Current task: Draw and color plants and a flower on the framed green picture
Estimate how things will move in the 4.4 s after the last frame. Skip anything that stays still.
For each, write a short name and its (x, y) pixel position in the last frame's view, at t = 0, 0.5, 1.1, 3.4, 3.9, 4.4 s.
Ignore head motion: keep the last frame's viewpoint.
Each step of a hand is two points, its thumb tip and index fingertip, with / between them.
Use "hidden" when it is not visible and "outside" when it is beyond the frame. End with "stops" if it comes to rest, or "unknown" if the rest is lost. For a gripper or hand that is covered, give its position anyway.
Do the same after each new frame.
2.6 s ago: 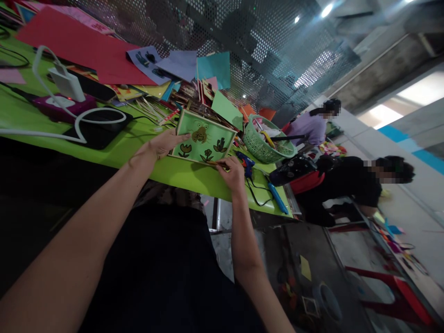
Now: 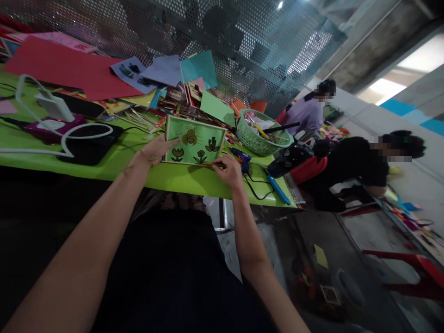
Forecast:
orange-yellow crayon: (216, 163) (215, 162) (216, 162) (231, 148) stops
right hand: (213, 165)/(212, 166) (213, 164)/(211, 164) (212, 163)/(211, 163) (222, 150)/(224, 153) stops

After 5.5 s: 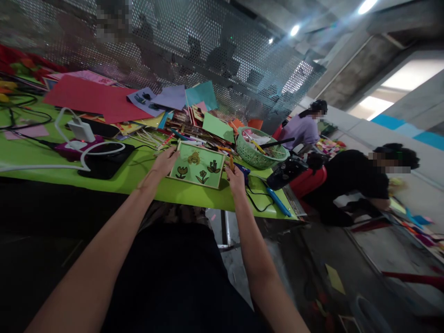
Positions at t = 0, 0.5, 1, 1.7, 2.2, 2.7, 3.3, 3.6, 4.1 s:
orange-yellow crayon: (232, 165) (237, 164) (232, 166) (232, 162) (232, 162) (238, 172) (242, 172) stops
left hand: (183, 152)/(181, 150) (175, 157)/(178, 155) (174, 178)/(177, 172) (167, 185)/(179, 178) (168, 185)/(180, 175) (178, 166)/(183, 164) (172, 153)/(176, 153) (198, 148)/(201, 150) (207, 142)/(206, 145)
right hand: (225, 166)/(225, 163) (230, 165)/(228, 164) (226, 166)/(224, 169) (226, 162)/(223, 165) (226, 163)/(222, 166) (237, 170)/(234, 169) (243, 172)/(237, 170) stops

